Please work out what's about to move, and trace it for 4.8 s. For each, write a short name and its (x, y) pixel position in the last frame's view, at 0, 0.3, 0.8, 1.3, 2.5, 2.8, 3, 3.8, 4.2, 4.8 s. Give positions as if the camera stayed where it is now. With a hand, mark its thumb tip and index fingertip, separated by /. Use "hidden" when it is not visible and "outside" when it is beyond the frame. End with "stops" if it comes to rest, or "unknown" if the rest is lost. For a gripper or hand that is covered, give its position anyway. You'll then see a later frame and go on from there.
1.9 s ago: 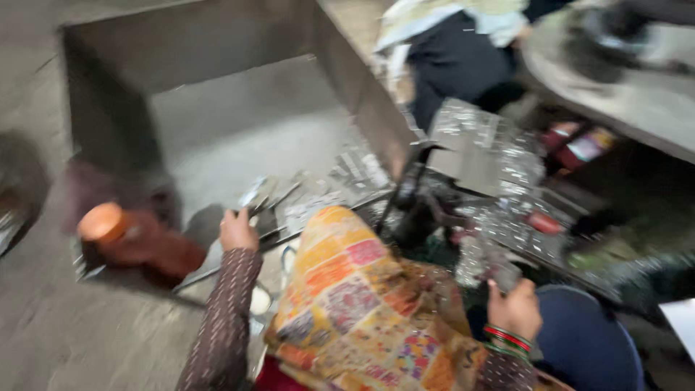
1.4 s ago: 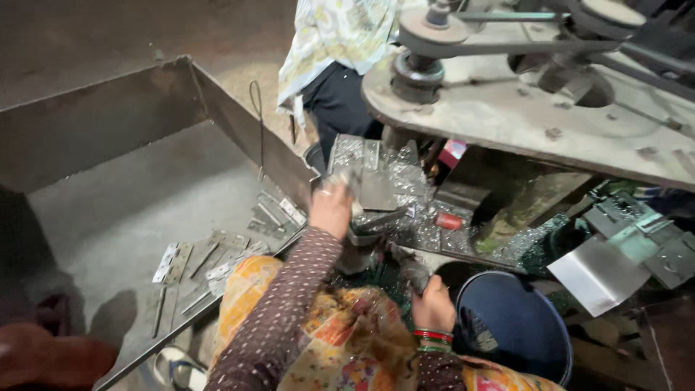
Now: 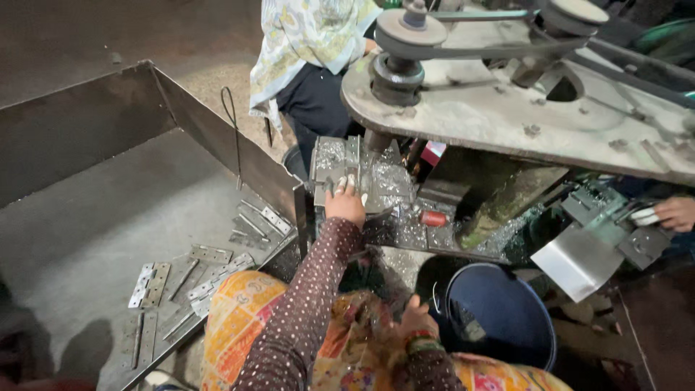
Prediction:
steel butt hinge: (352, 177) (355, 180) (357, 174) (357, 172) (356, 170) (360, 216) (361, 208) (358, 207) (354, 191) (350, 169)
cloth-wrapped drill press lever: (404, 301) (406, 279) (409, 281) (404, 283) (405, 291) stops
left hand: (360, 203)/(358, 197) (360, 204)/(359, 200) (360, 205)/(357, 200) (357, 198)/(356, 196) (358, 196)/(359, 192) (360, 237)/(358, 225) (358, 225)/(360, 213) (361, 230)/(356, 214) (356, 208)/(352, 199) (335, 183)/(337, 170)
right hand: (395, 319)/(416, 304) (404, 306)/(423, 287) (412, 304)/(426, 291) (399, 315)/(424, 294) (397, 313)/(422, 296) (397, 299)/(420, 291) (403, 297)/(416, 286) (393, 296)/(415, 294) (396, 307)/(417, 293) (401, 302)/(417, 295)

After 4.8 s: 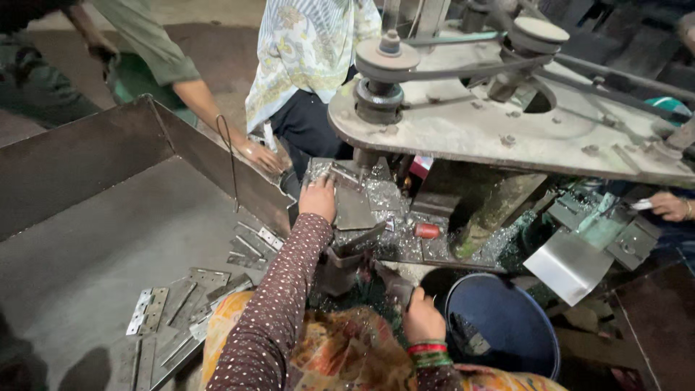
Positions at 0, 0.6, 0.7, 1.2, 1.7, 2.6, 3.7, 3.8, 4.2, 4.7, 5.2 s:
steel butt hinge: (343, 176) (349, 172) (346, 167) (317, 182) (353, 206) (352, 186) (353, 173) (346, 183) (286, 249) (174, 352) hidden
steel butt hinge: (202, 324) (202, 324) (202, 324) (202, 324) (202, 324) (202, 324) (202, 324) (202, 324) (202, 324) (202, 324) (188, 318)
cloth-wrapped drill press lever: (403, 291) (405, 294) (405, 295) (402, 294) (402, 293) (398, 307) (401, 311) (401, 315) (416, 289) stops
left hand: (330, 190)/(331, 178) (332, 159)/(333, 159) (330, 150)/(332, 148) (304, 182)/(288, 164) (347, 223)/(342, 206) (351, 205)/(350, 203) (354, 201)/(353, 200) (351, 200)/(351, 196) (290, 253)/(287, 241) (170, 356)/(167, 340) (204, 322)/(195, 302)
right hand: (403, 305)/(419, 297) (404, 310)/(419, 301) (403, 310)/(419, 302) (409, 308)/(417, 298) (408, 309)/(416, 297) (393, 331)/(418, 305) (405, 322)/(421, 306) (397, 334)/(421, 310) (408, 302)/(431, 299) (417, 298)/(442, 295) (414, 297)/(438, 295)

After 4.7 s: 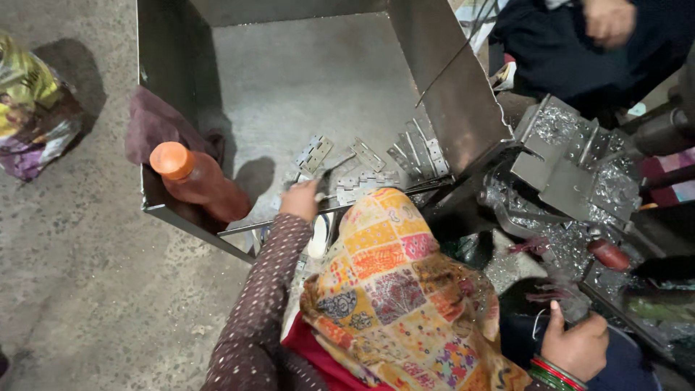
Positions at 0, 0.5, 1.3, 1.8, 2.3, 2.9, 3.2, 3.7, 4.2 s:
steel butt hinge: (347, 191) (343, 177) (381, 166) (595, 198) (593, 191) (587, 175) (583, 180) (595, 168) (600, 162)
cloth-wrapped drill press lever: (567, 303) (568, 300) (563, 302) (564, 304) (565, 307) (565, 306) (567, 306) (522, 303) (517, 307)
left hand: (314, 195)/(317, 181) (345, 185)/(345, 165) (353, 161)/(359, 149) (559, 225)/(567, 215) (553, 209)/(554, 199) (562, 191)/(561, 178) (552, 200)/(554, 185) (562, 189)/(563, 178) (564, 190)/(569, 175)
right hand: (552, 307)/(585, 327) (552, 306)/(584, 324) (549, 304)/(583, 318) (550, 306)/(580, 320) (551, 306)/(582, 320) (550, 304)/(584, 318) (553, 304)/(587, 312) (506, 318)/(549, 318) (519, 324)/(536, 320)

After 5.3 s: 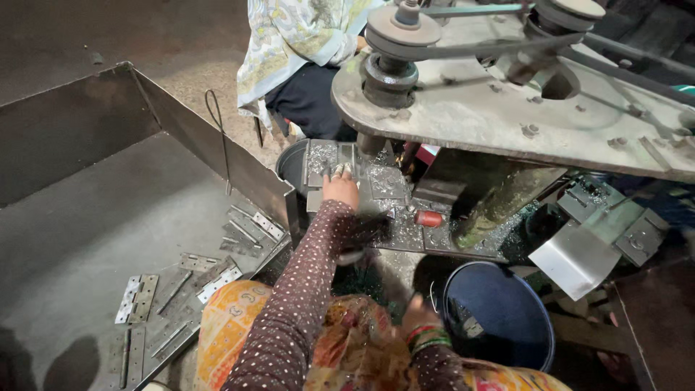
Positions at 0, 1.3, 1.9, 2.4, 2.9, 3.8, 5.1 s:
steel butt hinge: (352, 161) (348, 191) (351, 190) (351, 179) (355, 178) (351, 169) hidden
steel butt hinge: (136, 299) (136, 299) (136, 299) (136, 299) (136, 299) (136, 299) (135, 280)
cloth-wrapped drill press lever: (401, 302) (398, 281) (400, 287) (395, 297) (400, 307) (406, 281) (423, 276)
left hand: (352, 188)/(352, 184) (356, 202)/(353, 189) (359, 210)/(350, 196) (351, 198)/(347, 190) (356, 198)/(353, 191) (354, 199)/(352, 196) (145, 301)/(158, 276)
right hand: (400, 313)/(419, 299) (398, 299)/(416, 285) (400, 303)/(418, 289) (390, 322)/(418, 294) (399, 323)/(416, 309) (399, 309)/(423, 291) (416, 291)/(441, 287)

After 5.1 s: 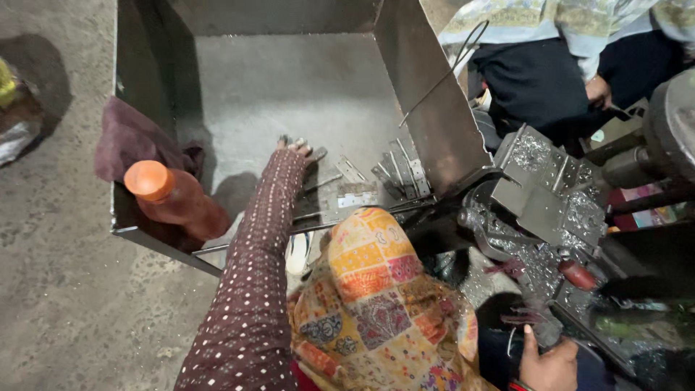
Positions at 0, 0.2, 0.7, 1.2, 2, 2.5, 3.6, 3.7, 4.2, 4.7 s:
steel butt hinge: (306, 155) (309, 153) (300, 182) (571, 199) (560, 223) (569, 204) (571, 196) (577, 189) (572, 190) (579, 185)
cloth-wrapped drill press lever: (542, 324) (541, 328) (543, 329) (536, 324) (542, 328) (526, 321) (531, 316) (524, 316) (524, 317) (507, 327)
left hand: (296, 174)/(314, 160) (289, 178)/(306, 157) (286, 179)/(297, 174) (479, 196)/(500, 187) (528, 239)/(525, 225) (535, 220)/(529, 211) (535, 220)/(532, 207) (537, 207)/(534, 201) stops
right hand: (524, 330)/(555, 346) (521, 331)/(555, 349) (524, 329)/(557, 346) (522, 325)/(549, 341) (529, 328)/(557, 341) (511, 329)/(545, 338) (507, 338)/(543, 338) (508, 336)/(541, 338) (506, 340)/(536, 340) (495, 344)/(522, 343)

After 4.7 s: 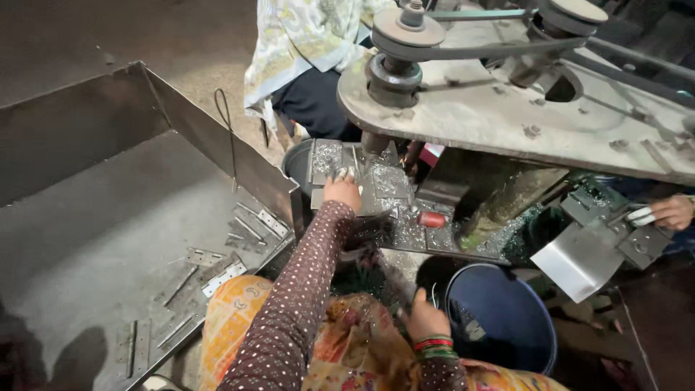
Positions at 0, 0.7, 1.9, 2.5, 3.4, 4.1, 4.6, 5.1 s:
steel butt hinge: (354, 163) (355, 184) (353, 183) (354, 179) (359, 176) (356, 164) (354, 166) hidden
cloth-wrapped drill press lever: (404, 293) (398, 274) (403, 279) (405, 277) (400, 300) (404, 297) (402, 305) (418, 280)
left hand: (356, 195)/(356, 191) (356, 196)/(349, 185) (361, 200)/(352, 191) (357, 201)/(354, 195) (359, 202)/(357, 197) (358, 198)/(357, 194) (362, 190)/(359, 189) (186, 295)/(178, 285)
right hand: (403, 314)/(420, 298) (406, 292)/(417, 281) (406, 297)/(420, 284) (401, 299)/(423, 279) (394, 314)/(420, 295) (401, 317)/(419, 303) (405, 323)/(425, 299) (410, 291)/(437, 293)

